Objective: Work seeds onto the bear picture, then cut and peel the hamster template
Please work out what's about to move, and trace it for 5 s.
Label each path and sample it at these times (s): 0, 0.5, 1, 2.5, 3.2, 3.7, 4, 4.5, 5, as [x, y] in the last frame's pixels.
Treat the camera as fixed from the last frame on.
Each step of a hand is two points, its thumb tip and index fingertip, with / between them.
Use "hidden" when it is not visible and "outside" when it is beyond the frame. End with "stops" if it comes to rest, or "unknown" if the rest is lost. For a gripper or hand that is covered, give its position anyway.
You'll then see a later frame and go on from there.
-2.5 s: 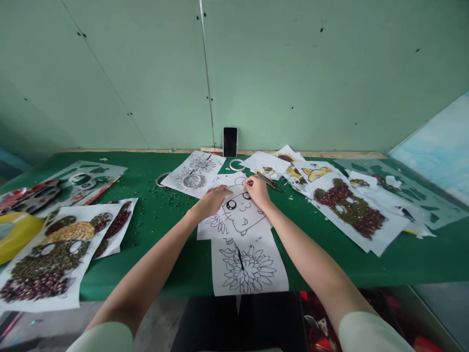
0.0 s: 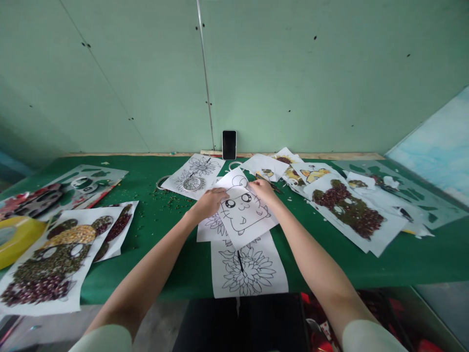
hamster outline paper template: [241, 206] [238, 199] [239, 192] [242, 197] stops
left hand: [217, 199]/[230, 197] [217, 191]/[229, 183] [215, 181]/[215, 181] [227, 190]/[217, 197] [228, 191]/[220, 198] [228, 192]/[220, 199] [228, 192]/[220, 199] [226, 189]/[216, 197] [227, 188]/[212, 197]
right hand: [249, 183]/[252, 189] [251, 180]/[255, 186] [257, 174]/[259, 179] [233, 189]/[229, 192] [232, 190]/[231, 194] [234, 191]/[232, 196] [235, 191]/[234, 195] [233, 190]/[228, 191] [231, 191]/[226, 185]

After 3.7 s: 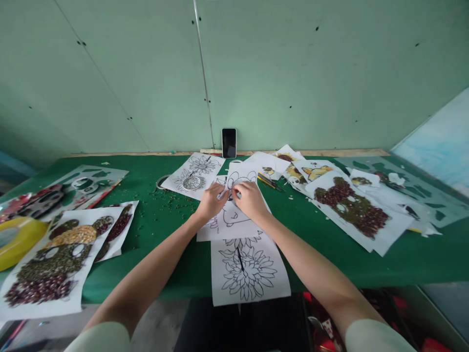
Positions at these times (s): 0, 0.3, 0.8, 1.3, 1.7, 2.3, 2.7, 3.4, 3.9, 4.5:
right hand: [234, 190]/[232, 195] [235, 190]/[234, 194] [232, 189]/[228, 190] [230, 190]/[225, 184] [229, 191]/[222, 185] [229, 193]/[222, 185] [228, 194]/[221, 187] [233, 188]/[230, 190] [232, 189]/[228, 190] [233, 188]/[231, 194]

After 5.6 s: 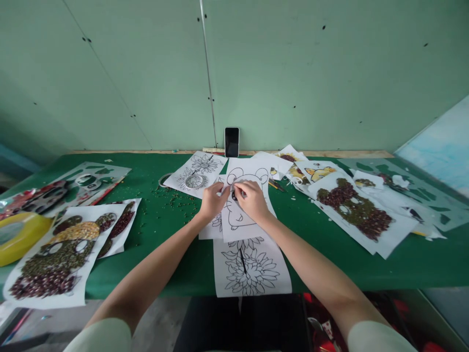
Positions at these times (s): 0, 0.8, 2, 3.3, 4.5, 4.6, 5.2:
hamster outline paper template: [246, 197] [240, 201] [235, 166] [235, 179] stops
left hand: [228, 187]/[218, 196] [225, 183]/[212, 191] [209, 173]/[220, 181] [228, 180]/[218, 194] [236, 190]/[227, 196] [237, 192]/[226, 196] [235, 192]/[222, 197]
right hand: [235, 187]/[231, 189] [258, 170]/[264, 155] [257, 172]/[258, 168] [233, 190]/[228, 190] [236, 191]/[230, 191] [236, 190]/[232, 191] [237, 190]/[234, 194]

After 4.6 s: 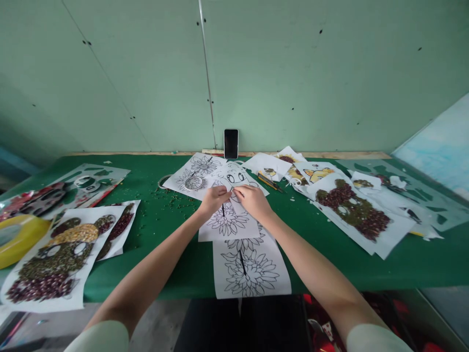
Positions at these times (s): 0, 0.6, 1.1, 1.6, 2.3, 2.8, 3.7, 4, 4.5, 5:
right hand: [236, 191]/[231, 192] [236, 192]/[233, 195] [236, 191]/[235, 195] [231, 188]/[241, 197] [235, 192]/[233, 196] [234, 192]/[234, 197] [235, 195]/[235, 197] stops

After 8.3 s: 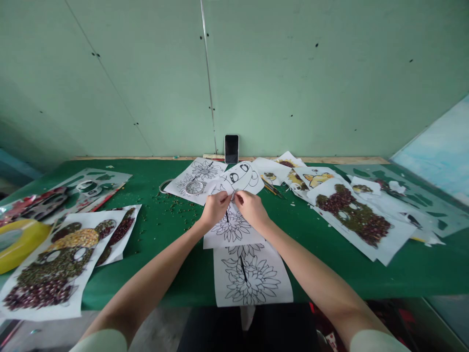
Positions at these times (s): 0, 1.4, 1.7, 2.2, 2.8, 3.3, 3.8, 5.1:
hamster outline paper template: [238, 179] [238, 179] [240, 181] [237, 179] [233, 182] [226, 183] [214, 180] [214, 178]
left hand: [231, 196]/[220, 204] [231, 196]/[220, 204] [230, 196]/[224, 204] [225, 190]/[218, 197] [212, 181]/[215, 181] [240, 202]/[235, 206] [232, 191]/[228, 190] [230, 193]/[227, 200]
right hand: [236, 196]/[234, 201] [234, 195]/[234, 198] [232, 193]/[239, 198] [251, 179]/[259, 175] [252, 178]/[255, 181] [250, 180]/[253, 193] [238, 186]/[246, 197] [238, 192]/[232, 191]

